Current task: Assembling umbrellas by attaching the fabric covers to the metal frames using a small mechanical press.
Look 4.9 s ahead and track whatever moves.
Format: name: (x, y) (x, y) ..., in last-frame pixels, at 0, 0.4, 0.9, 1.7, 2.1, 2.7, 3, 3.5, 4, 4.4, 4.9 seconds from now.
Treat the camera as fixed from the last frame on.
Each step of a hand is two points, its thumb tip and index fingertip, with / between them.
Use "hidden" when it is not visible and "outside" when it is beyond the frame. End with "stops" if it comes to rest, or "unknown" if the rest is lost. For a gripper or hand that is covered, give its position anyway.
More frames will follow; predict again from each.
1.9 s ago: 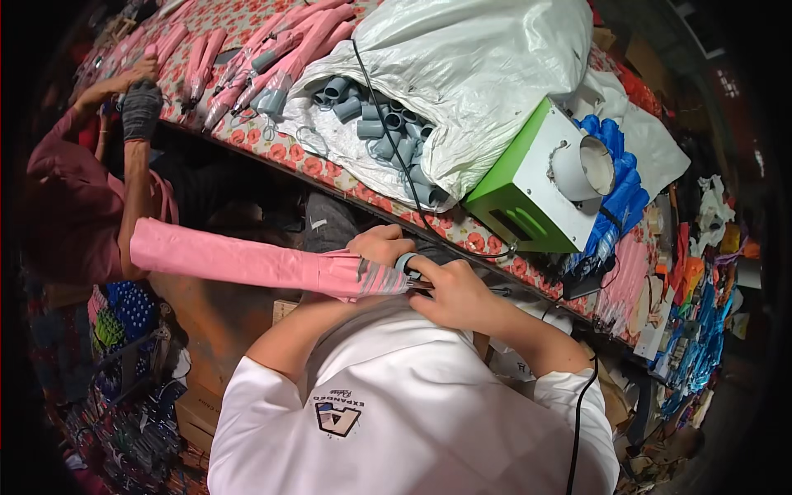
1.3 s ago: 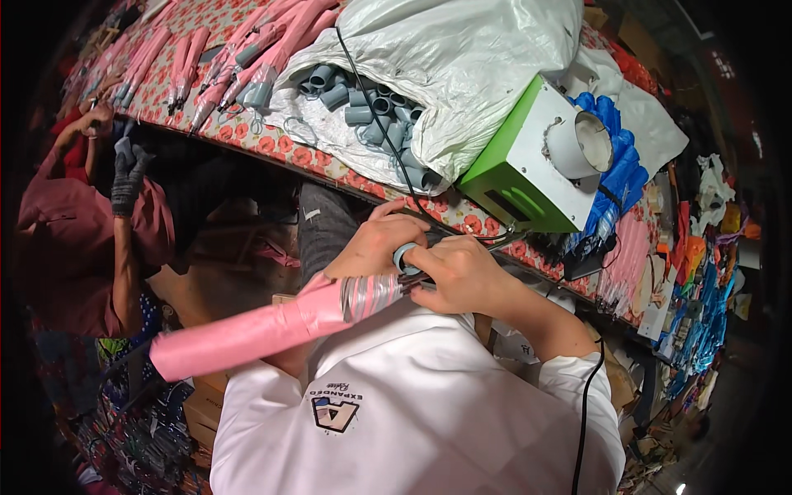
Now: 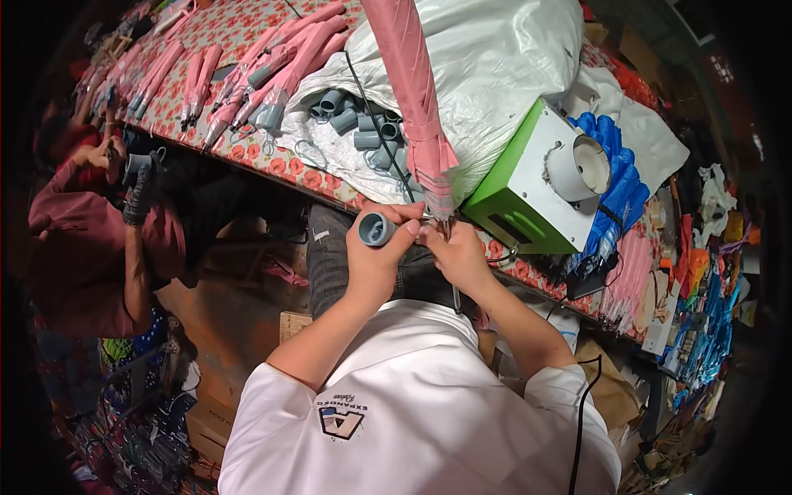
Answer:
pink folding umbrella: (411, 87) (352, 116) (369, 131) (419, 101) (403, 108) (678, 154) (550, 113) (453, 132) (558, 128) (493, 144) (354, 145)
grey plastic umbrella handle: (376, 229) (402, 259) (405, 266) (388, 258) (409, 261) (409, 273) (421, 265) (435, 275) (461, 267) (452, 263) (449, 269)
left hand: (409, 225)/(394, 217) (427, 246)/(416, 242) (434, 261)/(419, 255) (428, 260)/(410, 249) (442, 258)/(425, 249) (422, 281)/(422, 261) (430, 279)/(433, 251) (443, 291)/(444, 237) (442, 296)/(449, 265) (444, 294)/(450, 262) (437, 291)/(441, 258)
right hand: (423, 237)/(418, 238) (419, 231)/(427, 243) (419, 240)/(428, 254) (428, 246)/(431, 254) (427, 263)/(426, 264) (620, 219)/(572, 256) (499, 240)/(493, 236) (446, 295)/(439, 266) (457, 283)/(462, 249) (460, 279)/(468, 251) (444, 290)/(451, 260)

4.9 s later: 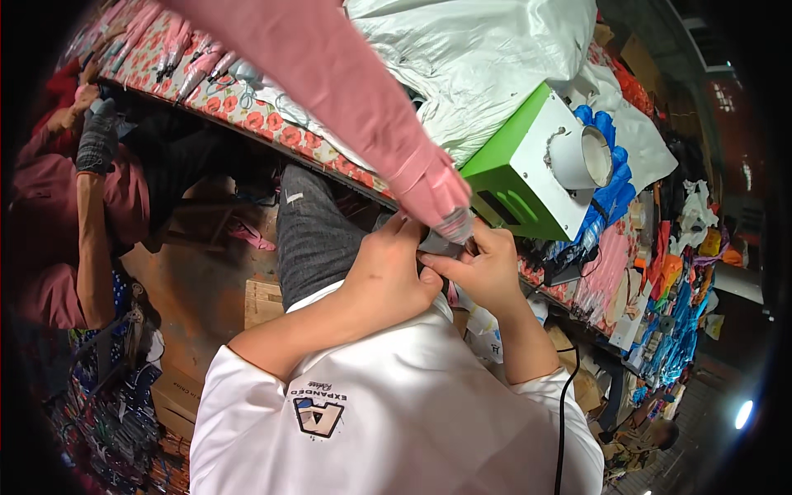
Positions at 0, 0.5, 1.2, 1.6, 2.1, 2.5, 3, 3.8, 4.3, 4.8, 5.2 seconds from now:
pink folding umbrella: (346, 99) (577, 115) (613, 126) (713, 235) (718, 359) (694, 336) (692, 253) (693, 206) hidden (715, 121) (747, 268)
grey plastic umbrella handle: (438, 244) (455, 238) (465, 247) (415, 237) (412, 236) (416, 243) (407, 221) (416, 214) (605, 187) (609, 154) (506, 287)
left hand: (424, 267)/(432, 232) (441, 264)/(459, 235) (459, 267)/(463, 214) (429, 232)/(427, 214) (430, 243)/(426, 230) (429, 247)/(427, 234) (423, 222)/(415, 212) (438, 225)/(425, 211) (480, 277)/(482, 199) (451, 234)/(446, 189) (464, 213)/(503, 284)
right hand: (431, 267)/(441, 234) (445, 258)/(457, 222) (451, 259)/(462, 217) (652, 258)/(596, 268) (665, 373)/(596, 325) (634, 347)/(554, 310) (511, 211)/(504, 225) (524, 243)/(515, 182) unknown

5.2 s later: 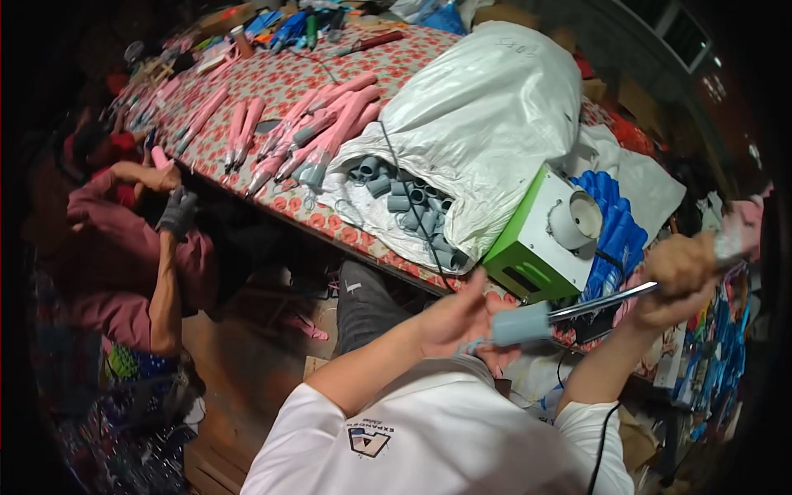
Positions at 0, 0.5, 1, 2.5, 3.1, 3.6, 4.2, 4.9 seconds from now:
pink folding umbrella: (736, 235) (686, 195) (654, 182) hidden (284, 120) stops
grey plastic umbrella handle: (520, 324) (470, 341) (445, 342) hidden hidden hidden hidden hidden
pink folding umbrella: hidden hidden hidden (637, 323) (625, 309) (659, 291) (660, 210) (646, 264)
grey plastic umbrella handle: hidden hidden hidden hidden (419, 316) (470, 302) (429, 298) (430, 300)
left hand: (482, 276)/(521, 326) (460, 320)/(475, 308) (463, 332)/(467, 308) (368, 209)/(362, 197) (402, 327)/(417, 302) (487, 322)/(489, 286) (449, 302)/(445, 284) (450, 308)/(445, 293)
right hand: (720, 254)/(710, 275) (667, 228)/(636, 259) (626, 222)/(589, 255) (629, 339)/(632, 340) (598, 359)/(601, 360) (589, 299)/(588, 294) (630, 236)/(567, 245) (555, 280)/(510, 297)

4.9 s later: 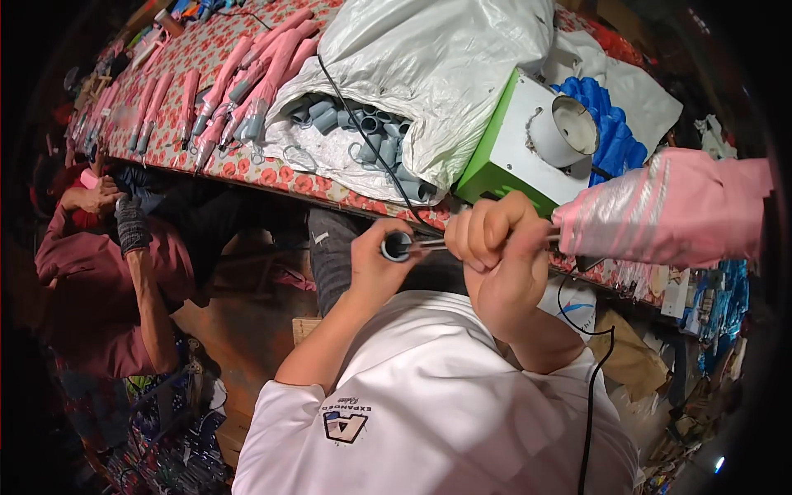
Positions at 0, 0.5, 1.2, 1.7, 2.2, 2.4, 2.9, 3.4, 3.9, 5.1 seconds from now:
pink folding umbrella: (674, 213) (676, 186) (689, 231) (697, 173) hidden hidden hidden (601, 64) (245, 95) (226, 116)
grey plastic umbrella handle: (397, 246) (413, 241) (410, 248) (432, 248) (619, 123) (581, 116) (482, 308) (417, 268) hidden (192, 163)
left hand: (423, 252)/(413, 237) (431, 248)/(421, 233) (434, 257)/(428, 247) (453, 259)/(446, 247) (519, 312)/(526, 246) (485, 272)/(477, 218) (448, 238)/(477, 233) (429, 280)/(422, 248) (246, 129)/(226, 125) (281, 156)/(286, 142)
right hand: (541, 230)/(480, 253) (487, 226)/(475, 207) (486, 255)/(480, 234) (558, 222)/(545, 210) unknown

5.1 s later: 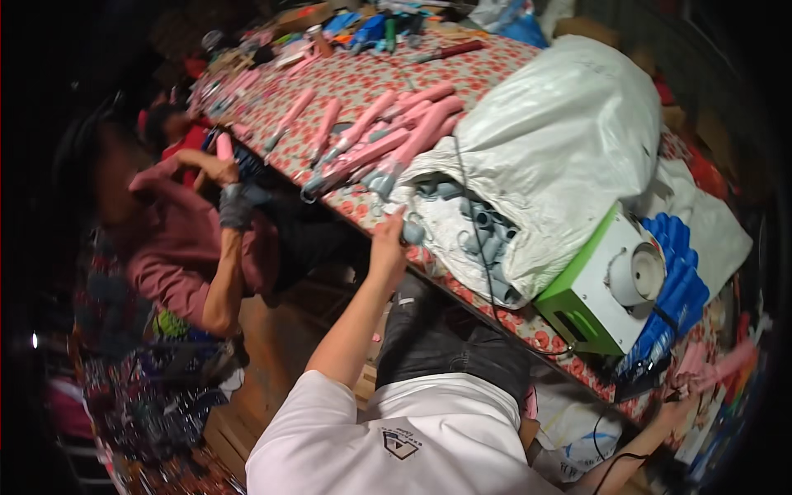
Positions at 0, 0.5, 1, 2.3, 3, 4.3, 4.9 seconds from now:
pink folding umbrella: (718, 369) (588, 250) (700, 376) hidden hidden (667, 387) (684, 326)
grey plastic umbrella handle: (412, 231) (492, 347) (461, 323) (555, 332) (554, 215) (492, 342) (491, 341)
left hand: (402, 220)/(408, 209) (491, 373)/(499, 337) (483, 345)/(482, 304) (563, 413)/(578, 360) (529, 243)/(522, 219) (504, 350)/(502, 334) (509, 345)/(506, 331)
right hand: (685, 381)/(692, 371) (500, 329)/(503, 318) (644, 350)/(579, 374) (728, 354)/(692, 378) unknown

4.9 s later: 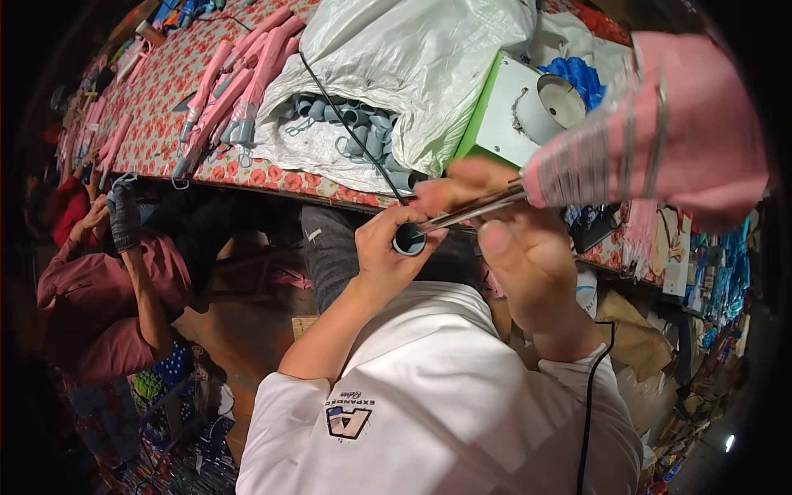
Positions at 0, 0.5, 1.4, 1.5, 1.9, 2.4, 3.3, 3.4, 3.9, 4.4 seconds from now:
pink folding umbrella: (656, 139) (661, 135) (712, 164) (730, 159) hidden hidden (429, 36) (303, 119) (269, 67) (261, 75)
grey plastic umbrella handle: (410, 239) (425, 222) (420, 234) (426, 231) (590, 121) (576, 95) (389, 258) (352, 249) (286, 180) (242, 131)
left hand: (433, 235)/(421, 220) (437, 220)/(426, 204) (448, 235)/(435, 216) (457, 238)/(445, 215) (519, 322)/(531, 267) (453, 243)/(450, 212) (405, 278)/(402, 263) (367, 261)/(364, 252) (279, 130)/(262, 127) (325, 162)/(318, 158)
right hand: (527, 194)/(477, 178) (479, 187)/(493, 190) (471, 229)/(474, 201) (527, 235)/(513, 190) unknown

